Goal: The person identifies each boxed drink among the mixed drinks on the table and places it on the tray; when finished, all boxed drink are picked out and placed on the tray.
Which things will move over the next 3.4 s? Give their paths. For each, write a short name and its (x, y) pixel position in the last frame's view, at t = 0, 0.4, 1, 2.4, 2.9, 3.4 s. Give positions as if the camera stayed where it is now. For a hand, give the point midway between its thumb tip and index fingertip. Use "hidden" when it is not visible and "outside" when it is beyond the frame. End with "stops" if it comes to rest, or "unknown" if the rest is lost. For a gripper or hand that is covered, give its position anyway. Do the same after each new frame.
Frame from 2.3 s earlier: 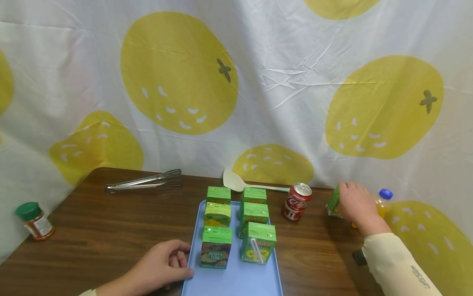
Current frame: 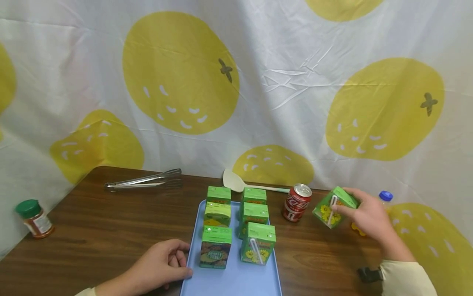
green boxed drink with yellow flowers: (335, 207) (330, 205) (316, 214) (266, 267) (260, 271) (260, 272)
right hand: (332, 195) (330, 192) (318, 202) (262, 254) (255, 260) (254, 259)

